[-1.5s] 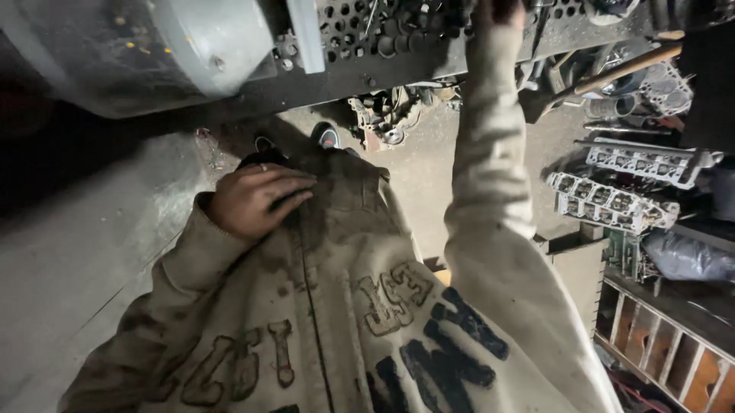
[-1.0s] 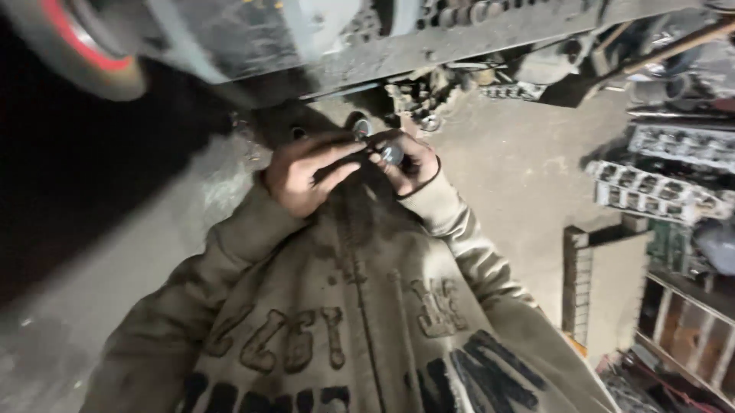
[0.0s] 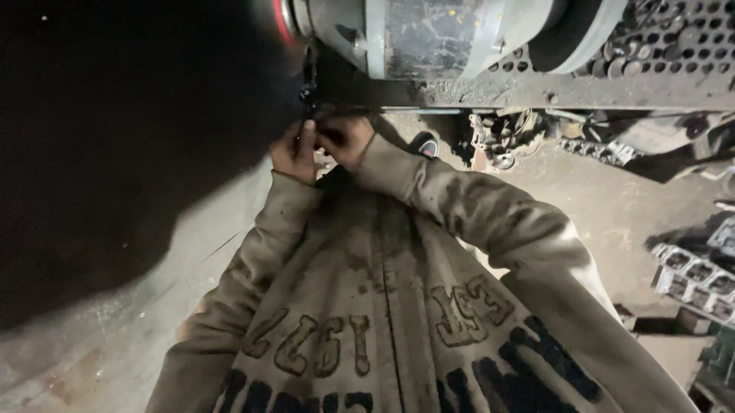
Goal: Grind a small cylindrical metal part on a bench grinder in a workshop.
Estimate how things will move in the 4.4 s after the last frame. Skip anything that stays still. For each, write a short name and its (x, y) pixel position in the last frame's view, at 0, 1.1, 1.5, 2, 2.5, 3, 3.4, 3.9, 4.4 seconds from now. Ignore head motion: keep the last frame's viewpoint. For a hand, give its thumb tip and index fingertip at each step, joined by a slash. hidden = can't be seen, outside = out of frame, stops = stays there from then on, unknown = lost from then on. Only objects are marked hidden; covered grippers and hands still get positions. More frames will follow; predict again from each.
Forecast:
metal engine valve: (310, 115) (324, 98) (321, 97) (320, 99) (316, 97) (316, 93) (320, 93) (323, 91) (306, 78)
left hand: (311, 126)/(317, 128) (324, 110)/(318, 106) (322, 112)/(314, 108) (320, 107)/(308, 101) (316, 111)/(309, 104) (314, 112)/(316, 110) (315, 124)/(315, 105) (321, 129)/(316, 113) (292, 113)/(280, 87)
right hand: (316, 134)/(316, 130) (326, 125)/(325, 116) (323, 125)/(319, 116) (322, 125)/(312, 112) (322, 128)/(318, 113) (318, 124)/(324, 116) (323, 124)/(330, 118) (322, 119)/(325, 115) (334, 99)/(338, 80)

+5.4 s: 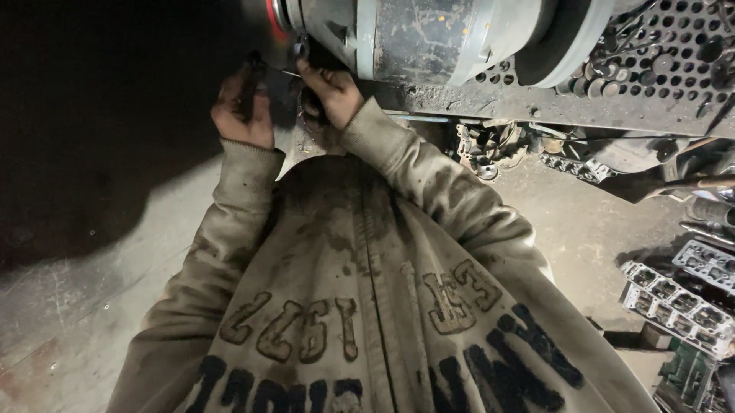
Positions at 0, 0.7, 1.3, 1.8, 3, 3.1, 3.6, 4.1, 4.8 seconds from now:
left hand: (259, 89)/(251, 66) (251, 78)/(254, 80) (254, 73)/(248, 67) (253, 64)/(247, 70) (251, 83)/(248, 75) (253, 82)/(248, 75) (253, 75)/(248, 73) (260, 81)/(255, 75) (258, 81)/(256, 75)
right hand: (301, 65)/(303, 97) (300, 73)/(293, 85) (309, 58)/(307, 88) (312, 61)/(309, 86) (305, 61)/(306, 86) (308, 57)/(305, 89) (316, 46)/(313, 94) (310, 67)/(310, 96) (304, 83)/(301, 87)

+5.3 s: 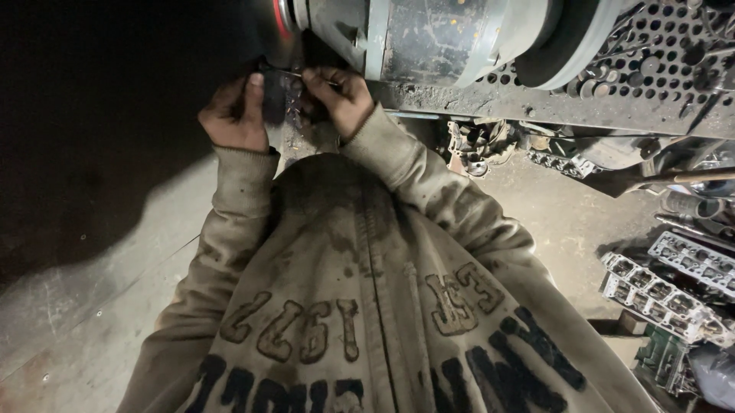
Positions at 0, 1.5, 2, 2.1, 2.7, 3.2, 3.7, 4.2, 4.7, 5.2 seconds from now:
metal engine valve: (287, 71) (291, 75) (289, 78) (289, 77) (279, 77) (278, 78) (281, 74) (299, 79) (323, 81) (304, 92)
left hand: (256, 79)/(251, 72) (269, 88)/(262, 77) (268, 87)/(259, 74) (267, 88)/(258, 77) (259, 100)/(253, 80) (261, 104)/(257, 78) (261, 101)/(255, 72) (279, 89)/(272, 74) (293, 91)/(288, 88) (288, 106)/(280, 102)
right hand: (307, 75)/(300, 87) (322, 53)/(313, 91) (303, 82)/(300, 92) (304, 84)/(301, 88) (306, 103)/(303, 91) (300, 96)/(306, 86) (300, 73)/(312, 74) (319, 65)/(318, 76) (320, 64)/(313, 55) (319, 81)/(312, 91)

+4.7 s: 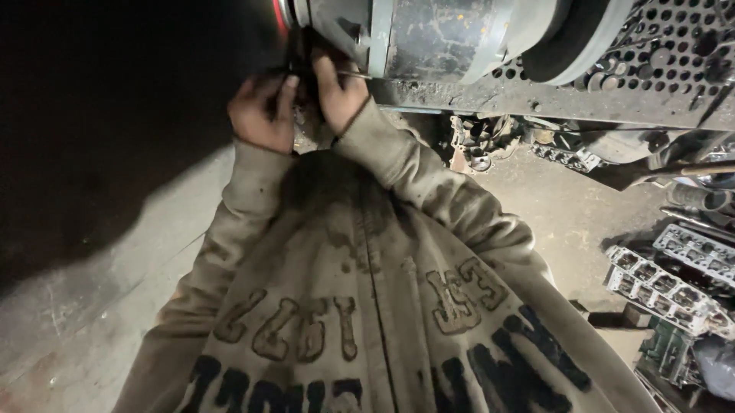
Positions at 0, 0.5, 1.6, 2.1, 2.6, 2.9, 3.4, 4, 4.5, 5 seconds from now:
metal engine valve: (322, 71) (302, 83) (301, 75) (299, 79) (301, 81) (298, 81) (293, 83) stops
left hand: (291, 81)/(286, 79) (286, 97)/(278, 94) (279, 84)/(274, 78) (277, 88)/(271, 83) (278, 93)/(274, 86) (280, 98)/(270, 88) (278, 101)/(269, 89) (277, 100)/(266, 89) (273, 99)/(264, 87) (264, 92)/(258, 90)
right hand: (318, 54)/(311, 45) (318, 72)/(311, 82) (323, 60)/(316, 94) (323, 67)/(307, 83) (310, 106)/(316, 81) (313, 91)/(310, 77) (316, 92)/(304, 74) (305, 102)/(303, 76) (306, 97)/(301, 74) (305, 107)/(303, 78)

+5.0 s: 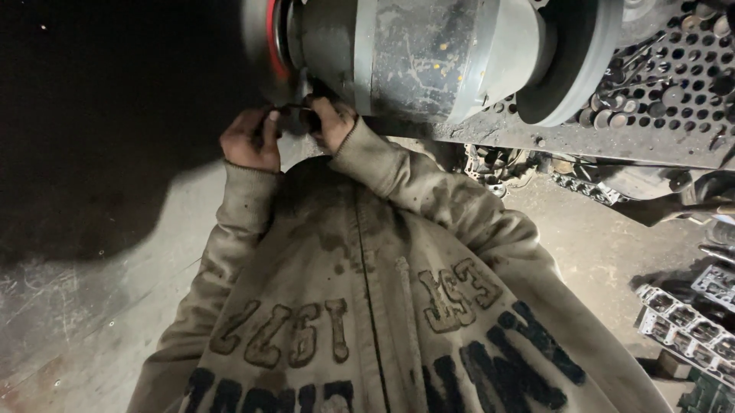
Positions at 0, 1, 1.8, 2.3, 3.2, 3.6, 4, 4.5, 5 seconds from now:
left hand: (272, 114)/(267, 112) (281, 115)/(272, 108) (277, 115)/(269, 111) (280, 114)/(268, 105) (273, 102)/(266, 92) (283, 106)/(269, 91) (285, 106)/(268, 88) (273, 103)/(266, 97) (274, 103)/(266, 98)
right hand: (311, 131)/(309, 104) (321, 125)/(315, 101) (312, 122)/(309, 100) (310, 122)/(308, 115) (312, 108)/(307, 111) (324, 90)/(323, 107) (320, 90)/(319, 110) (314, 111)/(311, 113) (319, 96)/(316, 109)

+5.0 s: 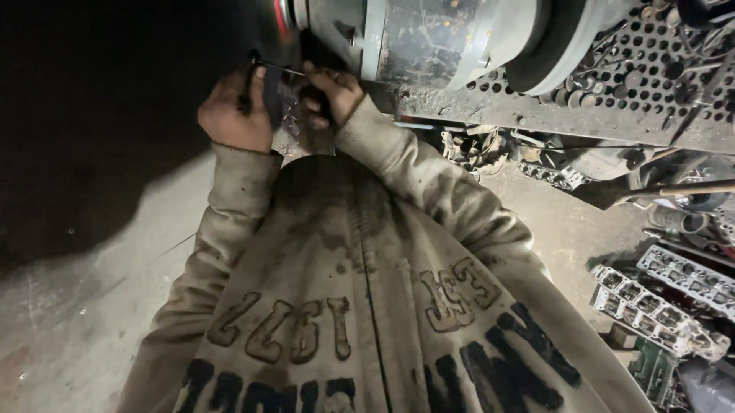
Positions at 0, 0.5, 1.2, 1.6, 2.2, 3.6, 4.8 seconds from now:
left hand: (260, 71)/(250, 64) (263, 71)/(251, 66) (263, 73)/(254, 71) (268, 79)/(258, 74) (267, 79)/(258, 82) (291, 86)/(302, 85) (277, 77)/(295, 89)
right hand: (309, 65)/(306, 80) (320, 45)/(313, 77) (314, 71)/(308, 85) (323, 58)/(317, 82) (319, 73)/(310, 88) (322, 99)/(311, 78) (308, 98)/(296, 85)

